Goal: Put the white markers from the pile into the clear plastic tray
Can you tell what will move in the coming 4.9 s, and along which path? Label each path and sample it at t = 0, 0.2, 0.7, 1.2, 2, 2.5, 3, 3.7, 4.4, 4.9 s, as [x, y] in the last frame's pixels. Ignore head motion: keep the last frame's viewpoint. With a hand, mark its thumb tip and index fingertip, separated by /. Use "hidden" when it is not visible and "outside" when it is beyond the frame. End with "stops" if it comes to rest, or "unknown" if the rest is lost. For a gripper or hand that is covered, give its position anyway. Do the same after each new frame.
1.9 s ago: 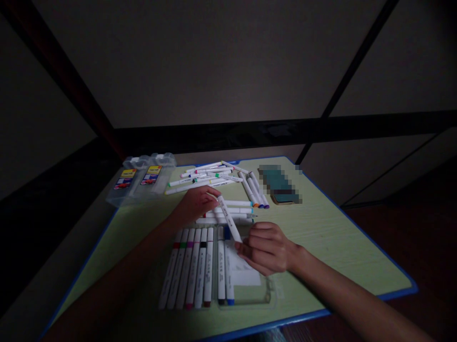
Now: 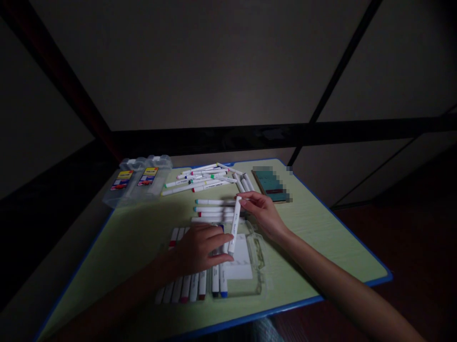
white marker with pale gray ends: [235, 225] [233, 230] [232, 247] [231, 255] [229, 259] stops
left hand: [232, 257]/[231, 240] [233, 263]/[230, 248] [238, 289]/[233, 270] [240, 294]/[235, 261] [234, 302]/[230, 268] [231, 304]/[229, 273] [231, 302]/[229, 272] [230, 304]/[232, 268] [230, 316]/[231, 269] [230, 308]/[230, 273]
right hand: [239, 201]/[237, 197] [237, 203]/[233, 201] [230, 218]/[224, 216] [229, 223]/[223, 225] [225, 233]/[220, 231] [225, 232]/[220, 232] [227, 233]/[223, 234] stops

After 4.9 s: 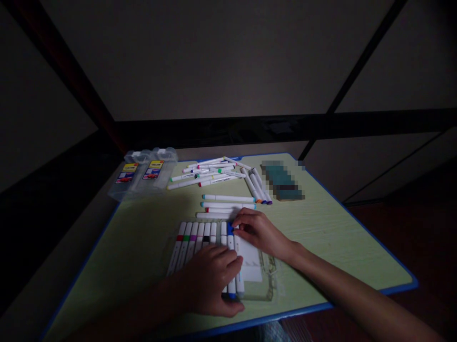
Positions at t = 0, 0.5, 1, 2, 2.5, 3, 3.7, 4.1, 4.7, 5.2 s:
white marker with red ends: [215, 181] [215, 181] [215, 181] [215, 181] [215, 181] [226, 181] [231, 190] [232, 189] [240, 193] [233, 205]
left hand: [240, 307]/[239, 271] [238, 308]/[238, 270] [238, 307]/[238, 271] [249, 294]/[249, 265] [220, 189]/[223, 183] [220, 184]/[221, 182] [221, 190]/[224, 189] [222, 190]/[225, 188] [223, 195]/[227, 194] [224, 207]/[228, 207]
right hand: [234, 230]/[232, 233] [235, 230]/[232, 234] [234, 231]/[231, 233] [235, 230]/[234, 231] [237, 229]/[237, 231] [237, 229]/[238, 232] [237, 231]/[238, 233] [237, 230]/[238, 233] [246, 214]/[239, 215] [245, 210]/[237, 205]

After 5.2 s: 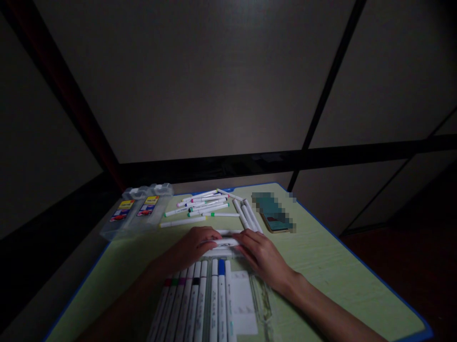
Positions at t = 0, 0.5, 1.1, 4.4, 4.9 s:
white marker with red ends: [223, 242] [214, 238] [215, 249] [234, 279] [237, 281]
left hand: [216, 243]/[221, 243] [204, 233]/[205, 232] [208, 230]/[203, 225] [225, 261]/[234, 266] [224, 260]/[235, 247]
right hand: [237, 246]/[230, 241] [235, 252]/[230, 244] [223, 312]/[218, 285] unknown

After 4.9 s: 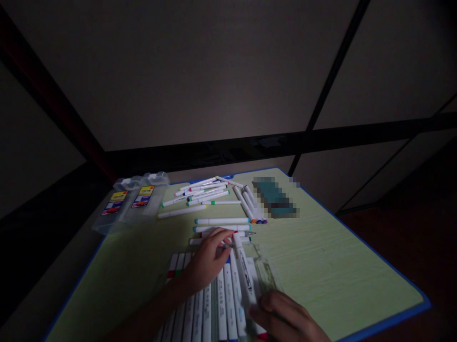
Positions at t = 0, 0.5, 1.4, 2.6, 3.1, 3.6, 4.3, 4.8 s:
white marker with red ends: [246, 274] [247, 272] [264, 261] [216, 219] [210, 212] [209, 217] stops
left hand: [227, 248]/[238, 235] [226, 246]/[235, 235] [230, 260]/[232, 254] [196, 220]/[202, 221] [186, 217]/[191, 217] [186, 220]/[190, 219] [187, 222]/[191, 227] [186, 223]/[193, 216]

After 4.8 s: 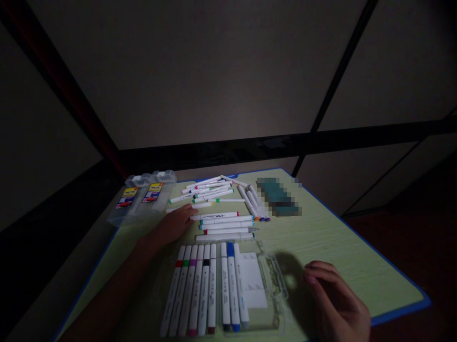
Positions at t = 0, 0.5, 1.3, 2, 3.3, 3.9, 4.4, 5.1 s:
white marker with green band: [226, 200] [226, 200] [226, 200] [226, 200] [231, 210] [242, 231] [249, 242] [251, 243]
left hand: [192, 219]/[198, 213] [201, 203]/[203, 202] [219, 201]/[219, 201] [216, 201]/[217, 200] [215, 205]/[215, 201] [223, 218]/[221, 212] [231, 223]/[230, 218] [235, 215]/[232, 212]
right hand: [306, 280]/[308, 280] [304, 278]/[303, 279] [304, 278]/[303, 278] [303, 278]/[302, 277] [302, 279]/[299, 279] [275, 271]/[262, 257] [278, 280]/[271, 268] [275, 286]/[264, 274]

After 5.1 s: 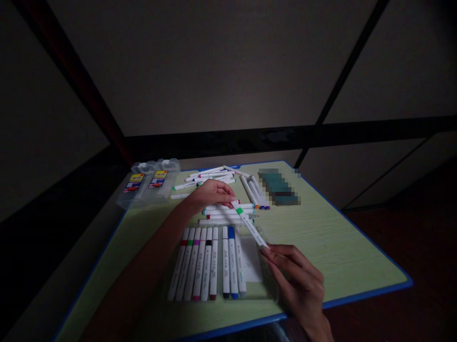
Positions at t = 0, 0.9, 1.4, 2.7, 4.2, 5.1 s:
white marker with green band: [250, 226] [249, 237] [254, 241] [248, 256] [247, 260] [247, 261]
left hand: [236, 201]/[233, 199] [240, 201]/[238, 201] [245, 206]/[245, 205] [243, 223]/[245, 223] [242, 229]/[244, 229] [244, 232]/[244, 228]
right hand: [270, 264]/[261, 252] [264, 273]/[261, 277] [266, 276]/[264, 267] [257, 292]/[250, 282] [254, 296]/[248, 288] [251, 295]/[248, 291]

